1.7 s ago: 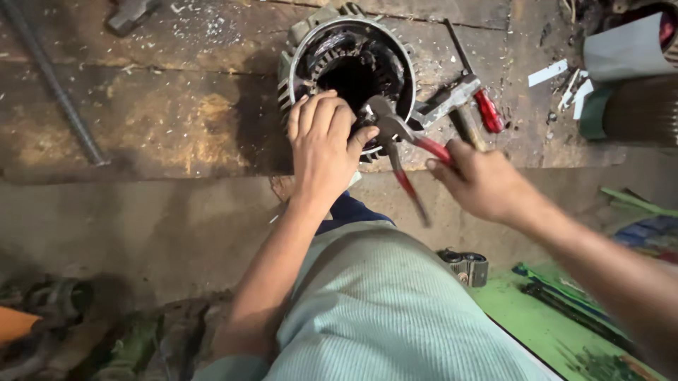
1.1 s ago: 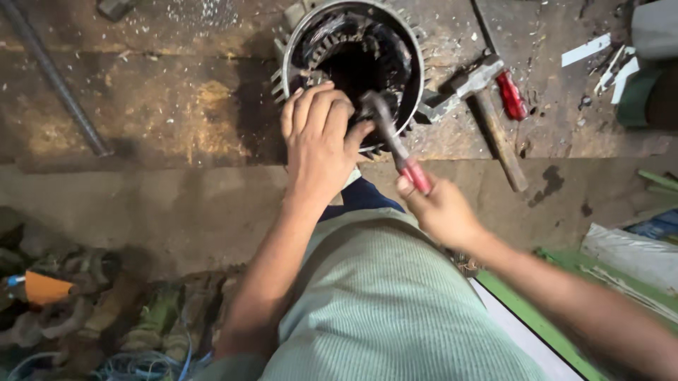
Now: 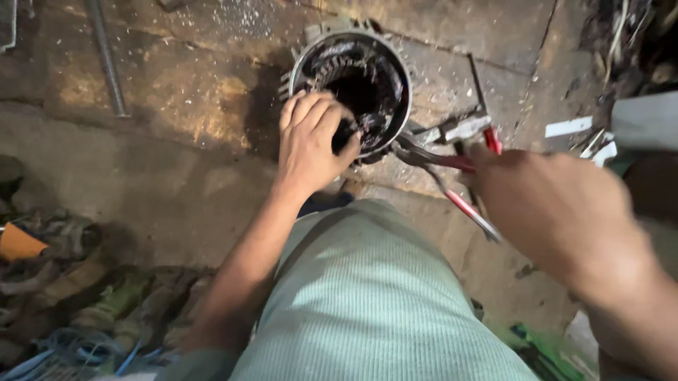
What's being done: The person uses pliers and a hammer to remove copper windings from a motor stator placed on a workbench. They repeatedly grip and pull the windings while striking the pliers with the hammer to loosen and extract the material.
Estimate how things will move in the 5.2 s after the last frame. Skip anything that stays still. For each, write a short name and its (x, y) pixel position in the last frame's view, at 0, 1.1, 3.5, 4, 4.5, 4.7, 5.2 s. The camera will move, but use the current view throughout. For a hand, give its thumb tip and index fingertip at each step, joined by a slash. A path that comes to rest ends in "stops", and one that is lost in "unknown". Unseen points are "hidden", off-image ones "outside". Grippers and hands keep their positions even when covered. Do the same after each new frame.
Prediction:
red-handled pliers: (440, 171) (439, 80) stops
red-handled screwdriver: (485, 112) (485, 112) (416, 195) (378, 145) (524, 121) (556, 147) (495, 115)
left hand: (356, 138)/(345, 118) (335, 115)/(305, 81) unknown
right hand: (482, 170)/(493, 154) (373, 102)/(397, 35) (432, 224)/(438, 206) (415, 165)/(412, 164) (540, 144)/(557, 124) (548, 141)/(551, 138) (431, 111)/(431, 94)

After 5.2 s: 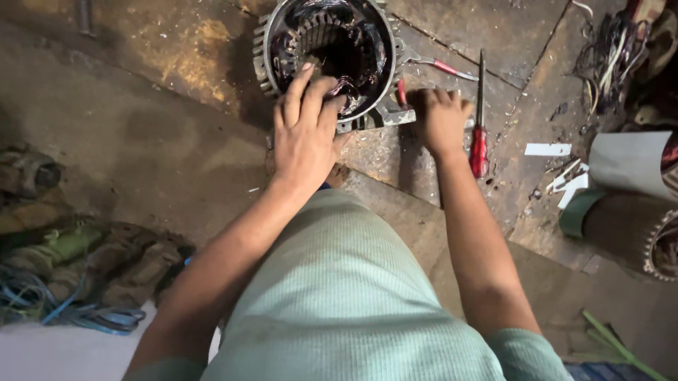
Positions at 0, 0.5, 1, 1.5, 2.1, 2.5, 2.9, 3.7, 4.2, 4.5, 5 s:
red-handled pliers: (422, 72) (467, 65) (377, 125) (377, 89) (379, 119) (381, 122) (372, 120) (392, 145) (388, 141) (394, 158) (395, 119)
left hand: (350, 140)/(339, 102) (339, 100)/(325, 66) (338, 107)/(325, 82) (335, 99)/(329, 82) (362, 196)/(380, 165) (405, 186)/(401, 175) (398, 168)/(415, 119) (405, 184)/(417, 160) (404, 179)/(412, 160) (428, 193)/(434, 180) (347, 107)/(327, 68)
right hand: (417, 101)/(420, 83) (465, 93)/(479, 66) (422, 159)/(412, 128) (404, 51)/(396, 48) (412, 135)/(414, 110) (399, 134)/(407, 111) (400, 186)/(397, 184) (396, 206)/(404, 234) (377, 205)/(388, 222) (383, 226)/(412, 201) (414, 152)/(446, 139)

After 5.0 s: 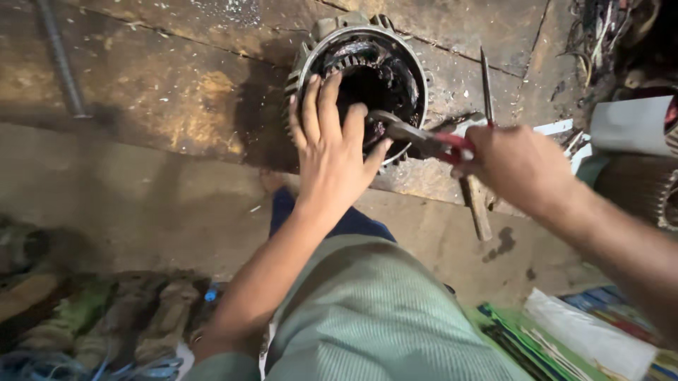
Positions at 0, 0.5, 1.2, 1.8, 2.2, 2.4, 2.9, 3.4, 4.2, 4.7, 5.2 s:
red-handled pliers: (429, 141) (456, 204) (453, 110) (434, 107) stops
red-handled screwdriver: (488, 104) (488, 104) (488, 104) (488, 104) (488, 104) (488, 104) (488, 104) (491, 113) (468, 200) (428, 215) (533, 228)
left hand: (386, 144)/(361, 110) (373, 130)/(362, 117) (374, 142)/(359, 136) (392, 144)/(365, 144) (373, 126)/(345, 129) (369, 121)/(326, 90) (332, 106)/(303, 71) (369, 129)/(342, 104) (374, 112)/(356, 107) (371, 119)/(362, 118) (374, 118)/(363, 113)
right hand: (456, 171)/(484, 152) (488, 208)/(515, 207) (457, 128)/(465, 123) (423, 127)/(434, 119) (413, 143)/(426, 132) (415, 146)/(416, 132) (448, 131)/(465, 115) (493, 124)/(509, 111) (511, 240)/(511, 212) (450, 242)/(446, 215) (537, 263)/(554, 237)

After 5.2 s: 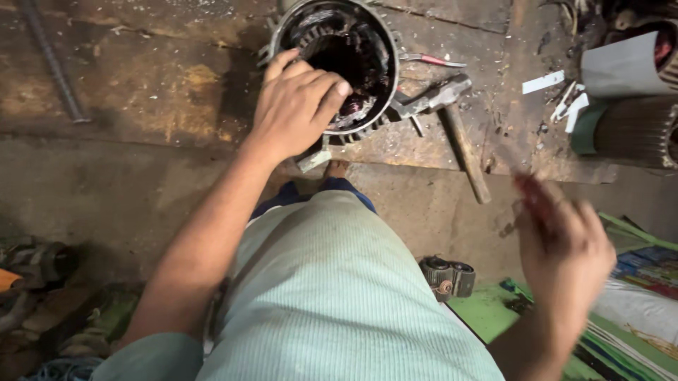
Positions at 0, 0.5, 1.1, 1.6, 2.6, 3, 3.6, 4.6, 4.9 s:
red-handled pliers: (415, 67) (415, 67) (446, 56) (427, 134) (393, 112) (390, 116) (408, 129) (416, 105) (410, 128)
red-handled screwdriver: (521, 178) (483, 81) (526, 64) stops
left hand: (346, 84)/(339, 84) (323, 105)/(319, 81) (321, 165)/(317, 152) (350, 109)/(343, 94) (355, 117)/(350, 92) (427, 148)/(436, 99) (448, 153)/(459, 118) (366, 129)/(341, 82) (367, 133)/(342, 91)
right hand: (523, 208)/(536, 179) (454, 104)/(461, 88) (462, 56)/(461, 56) (478, 152)/(479, 122) (444, 90)/(435, 64) (449, 115)/(461, 97) (460, 175)/(462, 184) (456, 128)/(478, 110) (424, 171)/(457, 170)

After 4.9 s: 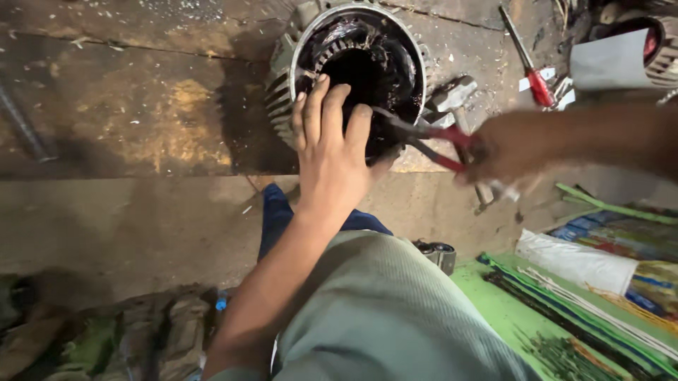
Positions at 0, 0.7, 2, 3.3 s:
finned metal motor stator: (353, 78) (353, 80) (354, 78) (338, 81)
red-handled pliers: (434, 143) (425, 152) (415, 163) (495, 188)
left hand: (391, 152)/(367, 109) (392, 155)/(367, 109) (387, 154)/(365, 116) (310, 165)/(301, 110)
right hand: (452, 188)/(481, 182) (481, 182)/(436, 177) (441, 187)/(444, 167) (536, 188)/(530, 176)

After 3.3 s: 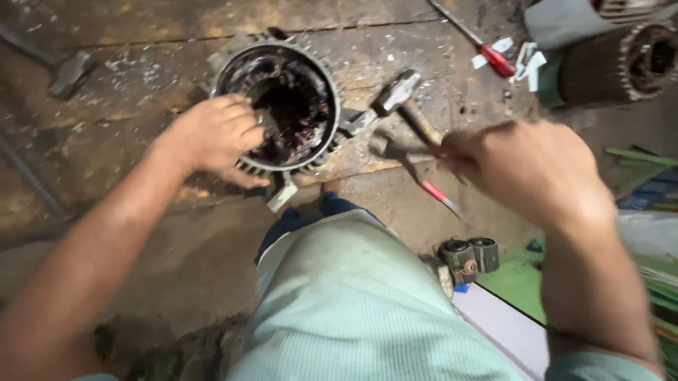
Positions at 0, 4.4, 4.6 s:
red-handled pliers: (420, 166) (421, 58) (421, 58)
red-handled screwdriver: (475, 40) (388, 200) (387, 201)
right hand: (450, 158)/(453, 148) (422, 233)/(413, 209) (419, 234)/(409, 209)

